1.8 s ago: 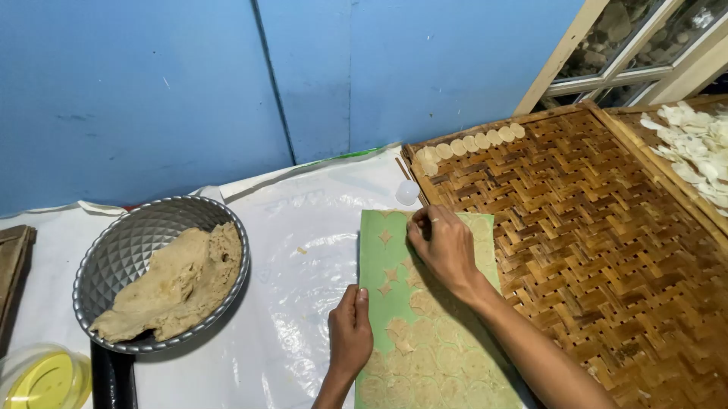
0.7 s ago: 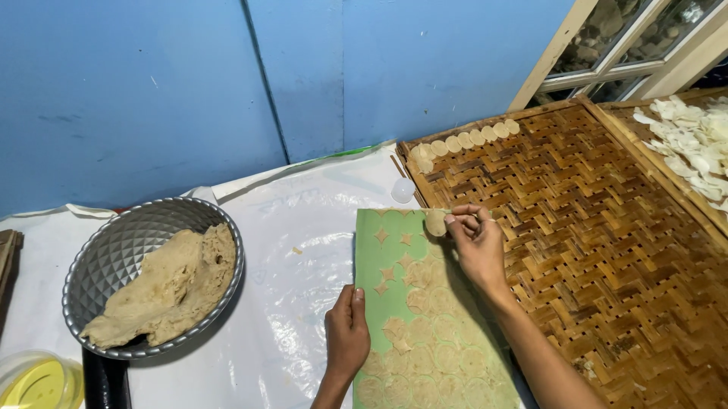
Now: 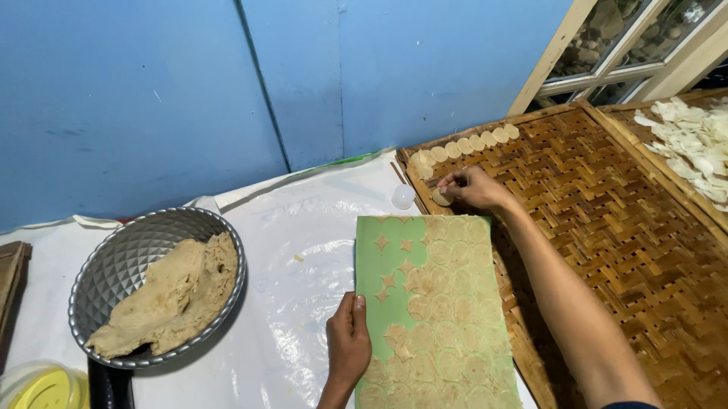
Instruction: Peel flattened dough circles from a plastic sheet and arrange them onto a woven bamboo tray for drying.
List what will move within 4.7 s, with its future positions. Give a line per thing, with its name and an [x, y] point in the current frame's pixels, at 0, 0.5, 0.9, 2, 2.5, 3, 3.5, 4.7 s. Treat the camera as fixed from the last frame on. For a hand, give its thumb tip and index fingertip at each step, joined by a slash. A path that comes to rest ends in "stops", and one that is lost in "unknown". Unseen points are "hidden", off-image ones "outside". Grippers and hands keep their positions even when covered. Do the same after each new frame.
thin dough circle: [441, 197] [434, 168] stops
right hand: [442, 192]/[440, 192] [439, 165]/[437, 163] [456, 159]/[454, 149] [430, 226]/[438, 225] [432, 231]/[439, 229] [439, 229]/[439, 216] [440, 223]/[444, 217] [440, 228]/[442, 227]

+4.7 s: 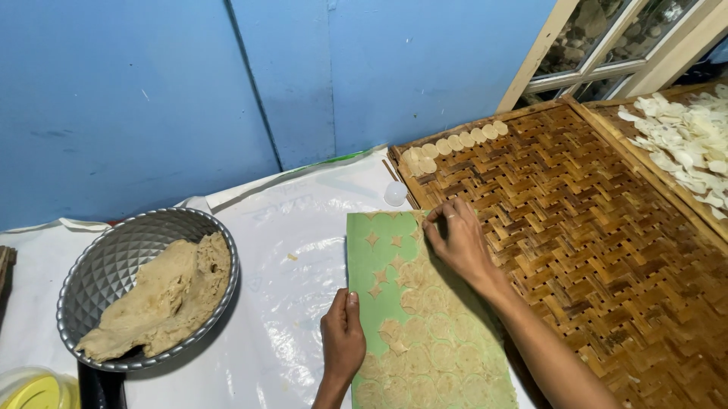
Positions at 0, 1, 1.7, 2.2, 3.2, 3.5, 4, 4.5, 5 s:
thin dough circle: hidden [434, 222] [437, 228] [425, 259] [433, 302] [446, 283] [443, 190] [437, 164] [438, 163]
right hand: [430, 224]/[432, 223] [432, 233]/[432, 209] [440, 231]/[436, 219] [431, 266]/[429, 258] [435, 294]/[425, 268] [447, 284]/[442, 265] [446, 189]/[442, 188] [443, 162]/[442, 156] [467, 153]/[464, 143]

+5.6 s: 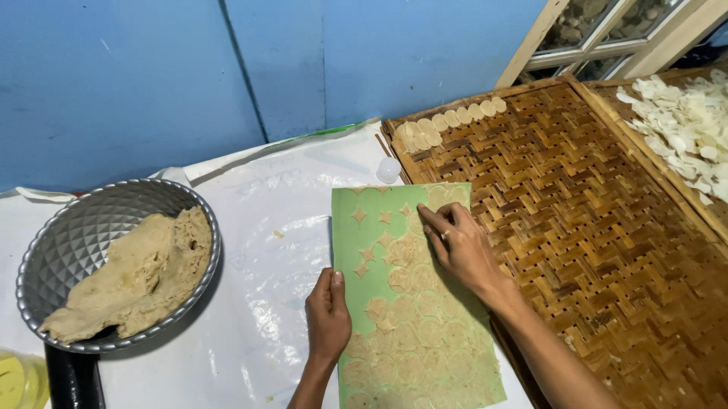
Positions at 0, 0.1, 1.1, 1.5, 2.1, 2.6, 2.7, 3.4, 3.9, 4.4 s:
thin dough circle: hidden hidden hidden [424, 224] [426, 228] [446, 158] [439, 146] [440, 134] stops
right hand: [429, 228]/[419, 210] [423, 225]/[416, 216] [429, 221]/[424, 207] [431, 225]/[432, 218] [435, 227]/[431, 223] [449, 159]/[446, 155] [443, 148]/[441, 145] [446, 131]/[450, 122] [449, 227]/[448, 216] [439, 208]/[440, 195]

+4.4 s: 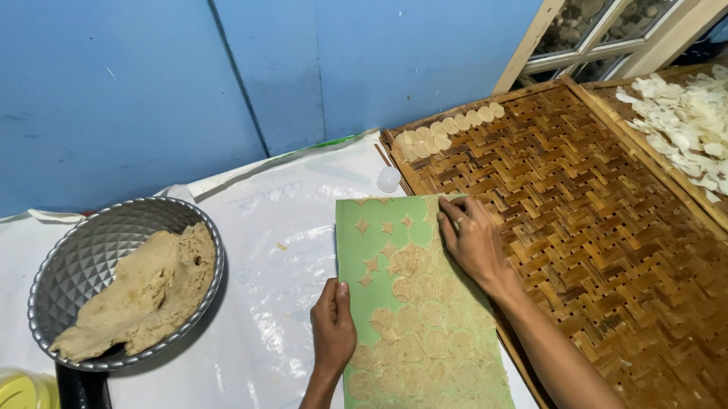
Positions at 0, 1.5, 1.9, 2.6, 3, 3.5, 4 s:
thin dough circle: [442, 208] [450, 205] [463, 166] [449, 142] stops
right hand: [441, 216]/[441, 203] [461, 206]/[456, 198] [471, 164]/[468, 159] [457, 140]/[458, 134] [479, 163]/[475, 151] [451, 239]/[444, 223] [446, 236]/[452, 233]

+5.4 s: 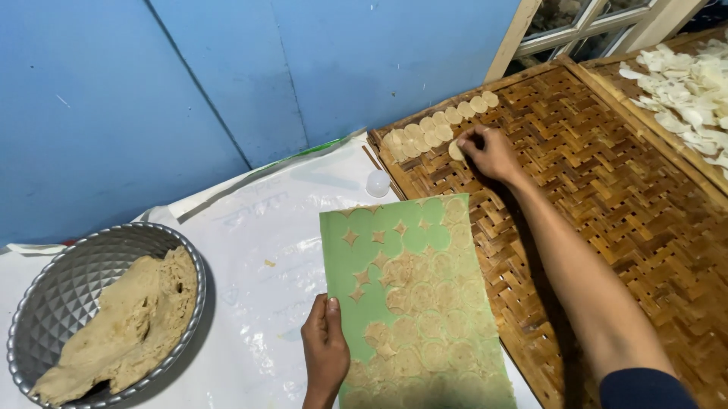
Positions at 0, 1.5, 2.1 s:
left hand: [334, 302]/[349, 305] [333, 293]/[352, 302] [342, 288]/[352, 305]
right hand: [461, 146]/[461, 143] [498, 328]/[488, 306] [500, 342]/[493, 321]

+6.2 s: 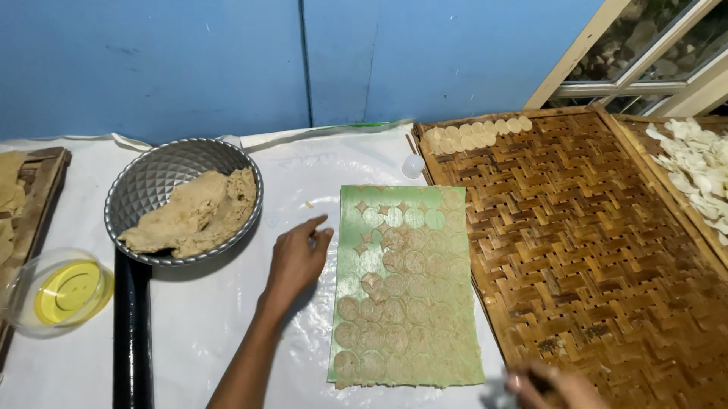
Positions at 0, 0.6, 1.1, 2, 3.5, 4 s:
green plastic sheet with cut dough: [405, 278] [399, 282] [407, 268] [402, 266] [398, 261] [397, 260]
left hand: [327, 235]/[324, 219] [340, 213]/[334, 208] [346, 217]/[345, 201] [341, 218]/[353, 214] [336, 223]/[347, 219] [336, 224]/[346, 220]
right hand: [514, 387]/[511, 373] [444, 232]/[454, 234] [458, 237]/[462, 232] [465, 221]/[467, 209] [498, 150]/[499, 144] [505, 142]/[507, 137]

